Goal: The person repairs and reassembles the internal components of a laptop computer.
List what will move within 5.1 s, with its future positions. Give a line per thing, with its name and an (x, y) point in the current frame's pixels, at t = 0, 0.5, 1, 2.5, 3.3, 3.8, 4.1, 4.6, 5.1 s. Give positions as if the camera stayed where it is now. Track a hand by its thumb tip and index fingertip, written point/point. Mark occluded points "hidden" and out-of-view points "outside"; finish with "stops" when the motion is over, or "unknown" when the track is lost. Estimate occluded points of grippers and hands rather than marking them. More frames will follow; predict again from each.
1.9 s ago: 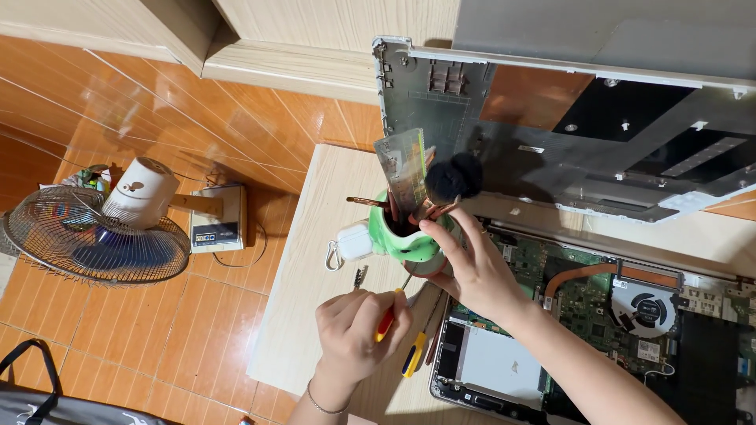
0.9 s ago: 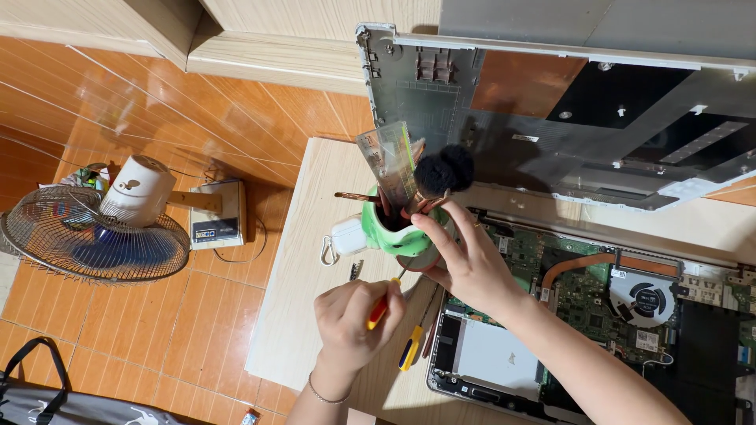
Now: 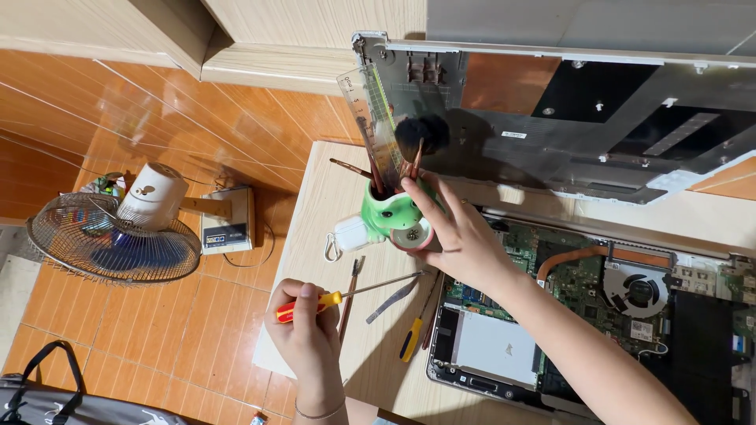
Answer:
green frog-shaped pen holder with brushes and ruler: (396, 215) (393, 198) stops
red and yellow screwdriver: (333, 299) (396, 314) (455, 313) (474, 320) (481, 323) (476, 321) (507, 324) hidden hidden
tiny metal screw: (423, 273) (479, 299) (510, 307) (525, 305) (532, 305) (528, 305) hidden hidden hidden
left hand: (307, 284)/(312, 302) (377, 301)/(378, 315) (447, 303)/(442, 315) (469, 315)/(460, 322) (481, 318)/(470, 324) (473, 314)/(463, 321) (510, 325)/(502, 325) (554, 349)/(553, 332) (551, 335)/(579, 310)
right hand: (410, 256)/(407, 183) (527, 276)/(524, 248) (539, 307)/(529, 291) (531, 308)/(529, 301) (527, 307)/(533, 307) (528, 305)/(530, 303) (529, 308)/(527, 299) (534, 317)/(529, 302) (530, 318)/(527, 303)

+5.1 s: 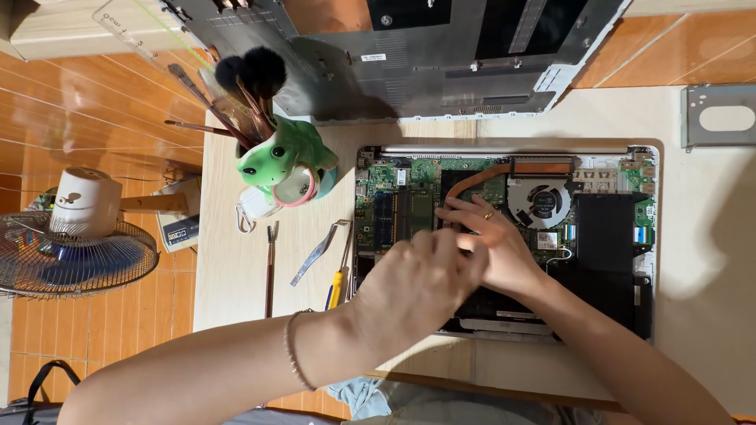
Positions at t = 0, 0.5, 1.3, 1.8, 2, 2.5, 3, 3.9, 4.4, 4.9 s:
left hand: (440, 267)/(464, 238) (448, 264)/(488, 218) (432, 266)/(460, 225) (436, 285)/(465, 265) (437, 274)/(474, 249) (430, 285)/(453, 264) (466, 269)/(436, 279) (426, 275)/(426, 274) (458, 268)/(472, 256) (494, 245)/(469, 268)
right hand: (447, 255)/(443, 241) (448, 252)/(443, 235) (453, 252)/(442, 236) (449, 247)/(442, 238) (448, 246)/(445, 239) (448, 249)/(443, 238) (446, 246)/(442, 235) (449, 254)/(441, 227) (448, 246)/(461, 247) (453, 245)/(463, 249)

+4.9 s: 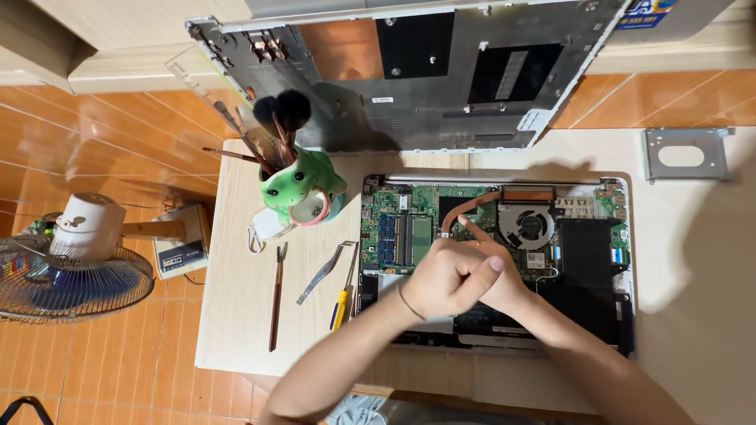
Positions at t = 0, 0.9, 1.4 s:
red and yellow screwdriver: hidden (327, 292) (236, 300)
left hand: (490, 260)/(469, 282) (329, 297)/(326, 287) (222, 309)/(224, 302)
right hand: (451, 267)/(460, 270) (404, 264)/(401, 239) (333, 196)/(312, 159)

